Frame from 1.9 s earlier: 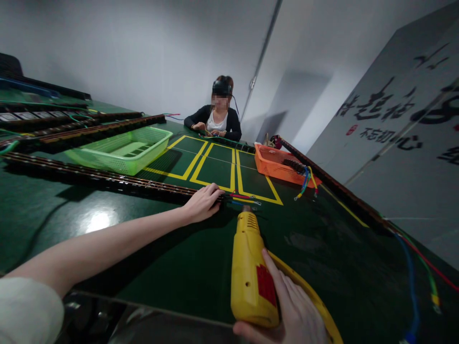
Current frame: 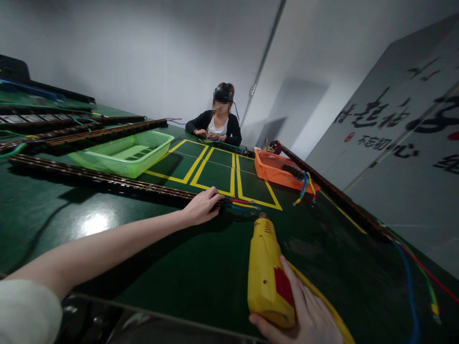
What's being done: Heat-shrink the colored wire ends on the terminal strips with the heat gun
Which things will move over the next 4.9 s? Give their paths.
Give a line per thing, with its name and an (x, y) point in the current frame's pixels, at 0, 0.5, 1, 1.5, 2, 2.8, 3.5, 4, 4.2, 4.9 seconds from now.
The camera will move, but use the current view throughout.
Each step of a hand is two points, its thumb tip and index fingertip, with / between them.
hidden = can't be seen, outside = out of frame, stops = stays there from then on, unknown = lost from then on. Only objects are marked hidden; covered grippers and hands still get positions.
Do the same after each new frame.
yellow heat gun: (269, 271) (255, 269) (219, 271) (236, 275) (262, 274) (238, 265) (239, 274) (246, 272) (231, 276) (251, 274)
left hand: (218, 208)/(225, 198) (221, 202)/(225, 197) (221, 202)/(225, 197) (219, 203)/(225, 197) (219, 203)/(226, 198) (220, 205)/(219, 200) (218, 206)/(217, 201) stops
right hand: (254, 309)/(286, 260) (233, 301)/(275, 259) (192, 325)/(239, 256) (215, 342)/(256, 262) (253, 321)/(278, 255) (223, 312)/(255, 245) (226, 337)/(255, 252) (234, 323)/(263, 251) (215, 339)/(249, 252) (237, 327)/(267, 252)

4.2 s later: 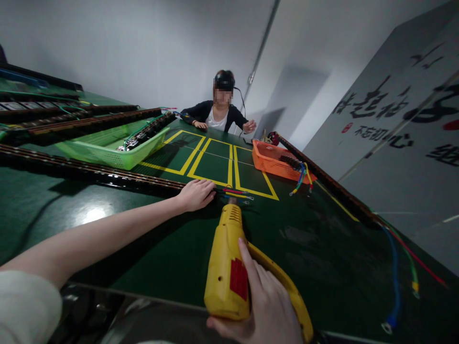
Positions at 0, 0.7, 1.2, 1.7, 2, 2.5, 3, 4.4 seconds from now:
yellow heat gun: (228, 262) (248, 260) (235, 259) (222, 262) (244, 259) (249, 257) (220, 261) (226, 254)
right hand: (212, 319)/(245, 239) (234, 308)/(263, 240) (222, 312)/(254, 239) (204, 333)/(239, 241) (231, 308)/(260, 239) (239, 298)/(268, 238) (199, 322)/(236, 239) (206, 303)/(244, 238)

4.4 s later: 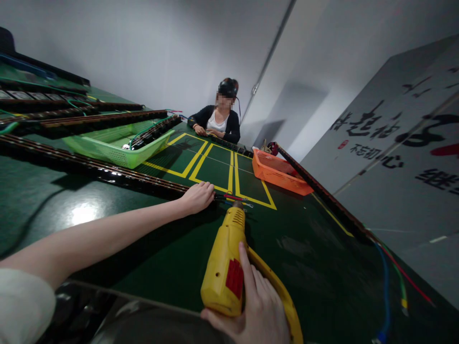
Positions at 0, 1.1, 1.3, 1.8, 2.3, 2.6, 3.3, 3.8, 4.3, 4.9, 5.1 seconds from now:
yellow heat gun: (227, 261) (224, 265) (219, 266) (240, 263) (250, 259) (231, 256) (232, 254) (242, 253) (222, 253) (228, 252) (242, 252)
long black terminal strip with colored wires: (116, 174) (119, 175) (120, 176) (124, 177) (126, 177) stops
left hand: (215, 193)/(211, 195) (214, 193)/(213, 193) (214, 193)/(215, 193) (214, 196)/(217, 194) (214, 197)/(218, 194) (214, 199)/(220, 195) (217, 203)/(220, 195) stops
right hand: (205, 309)/(245, 245) (201, 322)/(243, 245) (193, 327)/(238, 244) (224, 315)/(258, 246) (230, 300)/(268, 247) (208, 306)/(250, 243) (208, 307)/(248, 240) (223, 297)/(259, 241) (193, 309)/(238, 238) (204, 309)/(244, 239) (219, 299)/(257, 240)

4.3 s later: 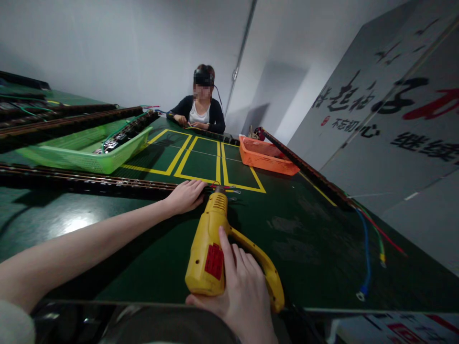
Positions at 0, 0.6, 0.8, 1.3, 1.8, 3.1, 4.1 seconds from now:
yellow heat gun: (210, 244) (217, 241) (231, 238) (218, 242) (212, 244) (206, 248) (210, 245)
right hand: (186, 301)/(224, 226) (198, 299)/(231, 226) (212, 287)/(244, 225) (196, 294)/(235, 226) (189, 302)/(227, 228) (180, 310)/(223, 228) (186, 297)/(226, 228)

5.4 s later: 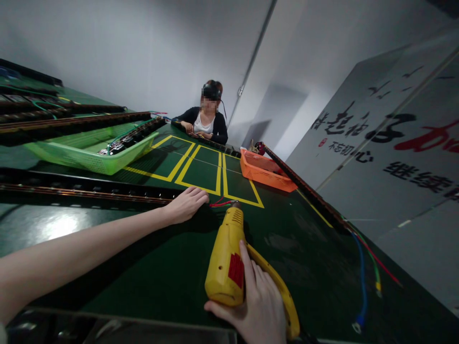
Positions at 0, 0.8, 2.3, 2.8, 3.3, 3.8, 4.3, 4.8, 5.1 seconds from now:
yellow heat gun: (228, 256) (215, 264) (207, 268) (215, 265) (230, 256) (204, 269) (220, 258) (225, 255) (201, 267)
right hand: (207, 303)/(244, 243) (190, 325)/(233, 246) (183, 333)/(227, 248) (192, 334)/(233, 247) (209, 303)/(246, 244) (175, 343)/(222, 250) (197, 312)/(237, 243) (200, 305)/(240, 243) (173, 329)/(220, 245)

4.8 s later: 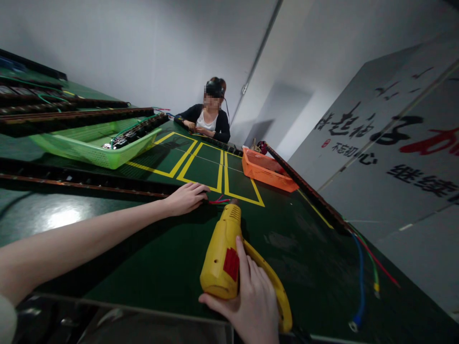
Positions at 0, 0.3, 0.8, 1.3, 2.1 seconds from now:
yellow heat gun: (224, 250) (201, 261) (212, 252) (221, 248) (207, 261)
long black terminal strip with colored wires: (104, 183) (105, 183) (101, 182) (102, 182) (78, 179)
left hand: (202, 202)/(206, 200) (203, 202)/(206, 200) (202, 202)/(206, 200) (202, 202)/(207, 199) (137, 191)/(139, 179)
right hand: (200, 297)/(240, 239) (173, 319)/(221, 240) (185, 307)/(230, 237) (197, 294)/(238, 236) (200, 314)/(225, 239)

